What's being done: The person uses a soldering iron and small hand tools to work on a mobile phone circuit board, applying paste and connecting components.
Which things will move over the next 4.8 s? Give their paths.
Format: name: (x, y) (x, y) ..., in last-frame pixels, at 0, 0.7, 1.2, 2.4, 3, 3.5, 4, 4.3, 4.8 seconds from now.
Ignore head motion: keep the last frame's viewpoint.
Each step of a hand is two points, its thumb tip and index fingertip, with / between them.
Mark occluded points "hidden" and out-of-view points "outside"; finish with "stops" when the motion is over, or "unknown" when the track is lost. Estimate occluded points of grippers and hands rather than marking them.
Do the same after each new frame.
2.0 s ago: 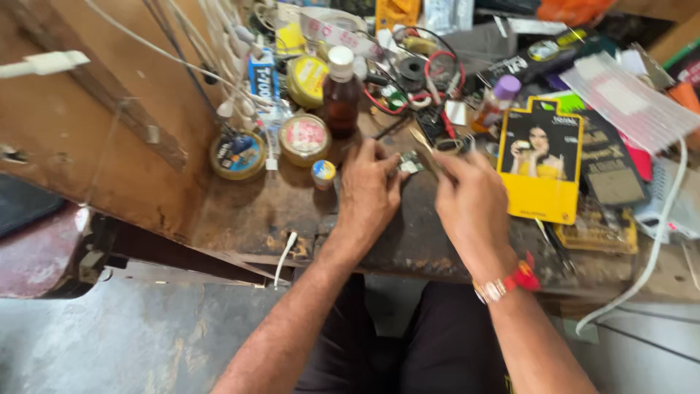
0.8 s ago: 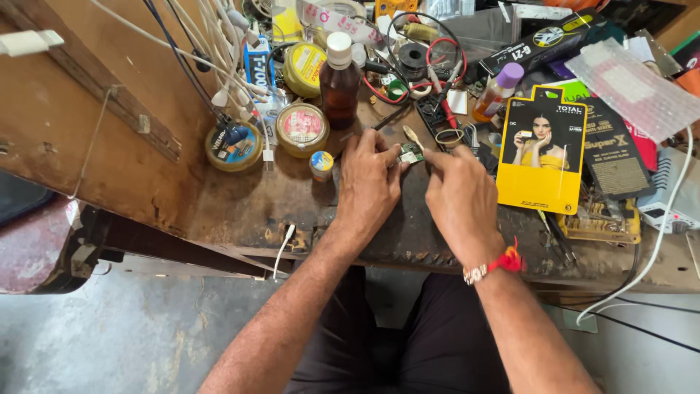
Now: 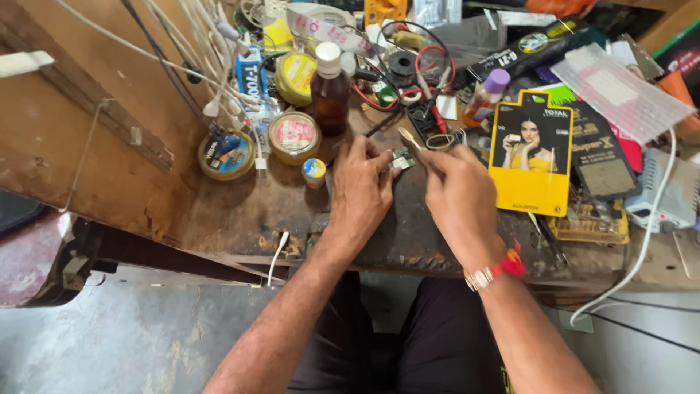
worn cleaning toothbrush: (417, 149) (417, 153) (430, 146) (542, 144) (483, 173) stops
left hand: (397, 170)/(394, 154) (395, 169)/(392, 152) (399, 168)/(394, 152) (408, 174)/(396, 145) (409, 175)/(398, 149) (406, 172)/(400, 151) (404, 171)/(400, 155) (406, 172)/(401, 157) (430, 206)/(435, 186)
right hand: (433, 166)/(423, 152) (435, 175)/(424, 159) (443, 173)/(438, 156) (570, 144)/(582, 136) (545, 212)/(552, 213) (533, 221)/(542, 218) (530, 219)/(541, 223) (533, 217)/(543, 222) (516, 200)/(527, 208)

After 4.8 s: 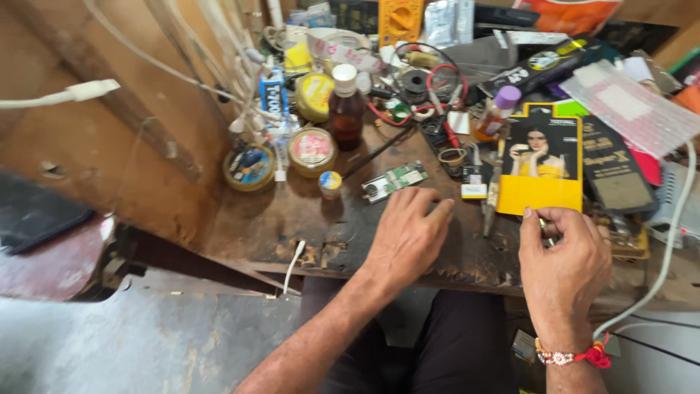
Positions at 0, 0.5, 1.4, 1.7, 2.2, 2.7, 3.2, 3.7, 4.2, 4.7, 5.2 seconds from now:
small solder paste jar: (330, 192) (330, 192) (355, 198) (385, 204) (433, 215) (429, 209) (434, 177) (433, 173) (429, 170) (431, 162) (427, 169)
small blue and yellow jar lid: (329, 181) (329, 181) (360, 184) (387, 191) (429, 202) (430, 198) (444, 167) (440, 164) (435, 163) (462, 162) hidden
left hand: (444, 220)/(449, 201) (399, 192)/(399, 167) (365, 196)/(358, 167) (427, 214)/(427, 170) (414, 212)/(416, 169) (416, 217)/(416, 169) (432, 185)/(431, 159) (431, 180)/(433, 160) (425, 179)/(424, 155) (424, 175)/(422, 150) (432, 177)/(421, 154)
right hand: (530, 215)/(541, 223) (425, 196)/(431, 192) (420, 198)/(425, 198) (428, 199)/(434, 186) (416, 205)/(433, 190) (424, 204)/(429, 188) (430, 169)/(448, 154) (434, 168)/(440, 159) (429, 169)/(434, 154) (445, 170)/(463, 142) (442, 204)/(448, 184)

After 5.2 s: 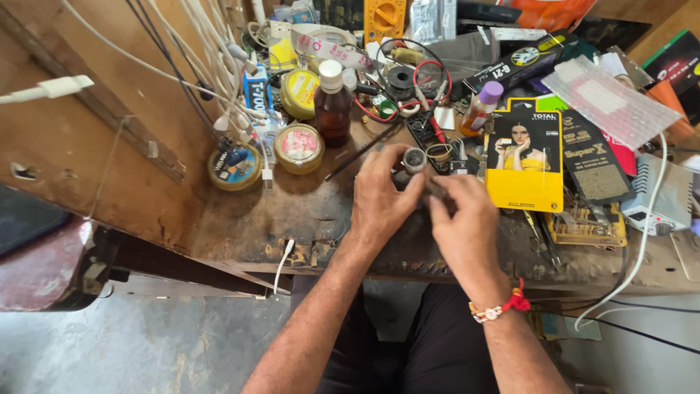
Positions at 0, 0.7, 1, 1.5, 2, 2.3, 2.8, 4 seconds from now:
left hand: (419, 170)/(407, 147) (432, 183)/(421, 155) (432, 184)/(422, 153) (438, 179)/(422, 154) (359, 155)/(363, 140) (366, 162)/(366, 149) (406, 170)/(407, 154) (584, 189)/(579, 170)
right hand: (429, 197)/(435, 177) (476, 185)/(481, 179) (484, 185)/(490, 178) (532, 189)/(539, 178) (533, 193)/(538, 186) (608, 189)/(609, 186) (562, 232)/(576, 232) (594, 157)/(607, 161)

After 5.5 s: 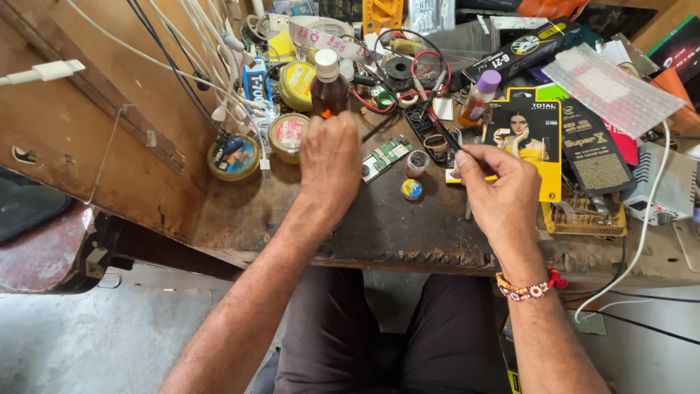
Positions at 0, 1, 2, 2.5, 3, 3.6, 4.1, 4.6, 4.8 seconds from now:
thin dark scalpel handle: (447, 137) (451, 141) (455, 149) (449, 135) (439, 133) (397, 133) (297, 126) (289, 132) (285, 134)
left hand: (352, 130)/(351, 132) (417, 115)/(423, 118) (428, 120)/(433, 114) (434, 119)/(427, 104) (425, 113)/(428, 113) (372, 105)/(373, 104) (262, 87)/(265, 81) (290, 104)/(288, 92) (344, 136)/(346, 118)
right hand: (460, 155)/(463, 149) (469, 159)/(471, 148) (464, 161)/(466, 149) (462, 153)/(462, 148) (455, 156)/(454, 151) (430, 161)/(432, 156) (307, 153)/(309, 156) (313, 156)/(320, 165) (365, 169)/(360, 173)

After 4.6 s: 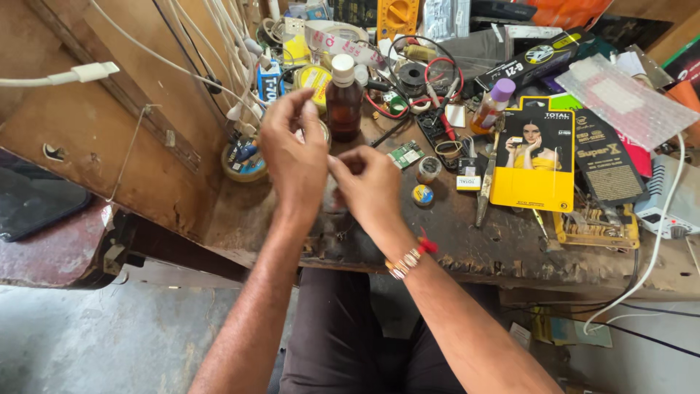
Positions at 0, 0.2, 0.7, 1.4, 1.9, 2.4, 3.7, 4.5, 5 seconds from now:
round amber flux tub: (245, 167) (245, 167) (245, 167) (245, 167) (256, 174) (288, 196) (392, 187) (439, 183) (439, 186)
round tub lid with blue label: (244, 158) (244, 158) (244, 158) (244, 158) (256, 164) (289, 183) (398, 178) (443, 177) (464, 164)
left hand: (309, 106)/(308, 94) (362, 139)/(366, 121) (376, 143)/(378, 124) (269, 177)/(245, 146) (281, 180)/(239, 142) (317, 201)/(272, 148) (403, 215)/(379, 146) (414, 142)/(445, 163) (417, 150)/(450, 173)
right hand: (329, 158)/(335, 167) (381, 172)/(375, 176) (395, 166)/(393, 168) (318, 189)/(320, 185) (330, 193)/(333, 189) (338, 186)/(336, 181) (378, 201)/(398, 158) (411, 197)/(448, 146) (451, 181)/(456, 155)

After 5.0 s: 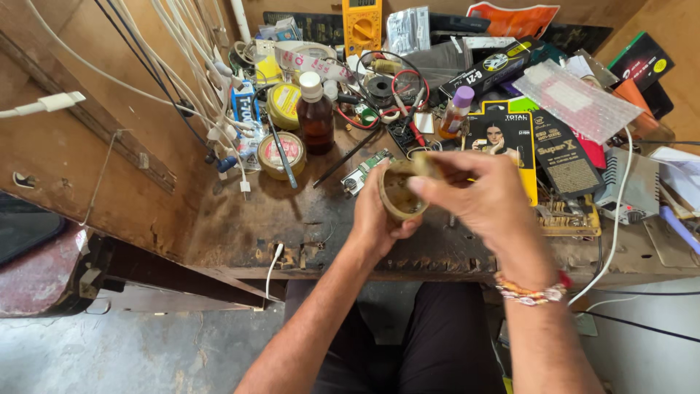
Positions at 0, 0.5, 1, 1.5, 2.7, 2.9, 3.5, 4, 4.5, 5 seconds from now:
round amber flux tub: (404, 192) (361, 169) (280, 141) (288, 143) (376, 166) (376, 165) (368, 155) (348, 163) (345, 169) (361, 174)
round tub lid with blue label: (424, 170) (445, 158) (309, 232) hidden (270, 206) stops
left hand: (384, 159)/(417, 179) (322, 138)/(371, 151) (225, 121)/(286, 115) (241, 119)/(302, 119) (343, 139)/(389, 148) (344, 138)/(390, 146) (332, 131)/(376, 134) (318, 146)/(349, 133) (317, 156)/(342, 142) (379, 197)/(360, 155)
right hand: (413, 186)/(418, 161) (421, 164)/(447, 139) (296, 260)/(293, 206) (321, 214)/(322, 179) (437, 149)/(447, 179) (453, 142)/(455, 184) (444, 160)/(458, 155) (432, 176)/(436, 170) (484, 182)/(469, 174) (501, 185)/(498, 176)

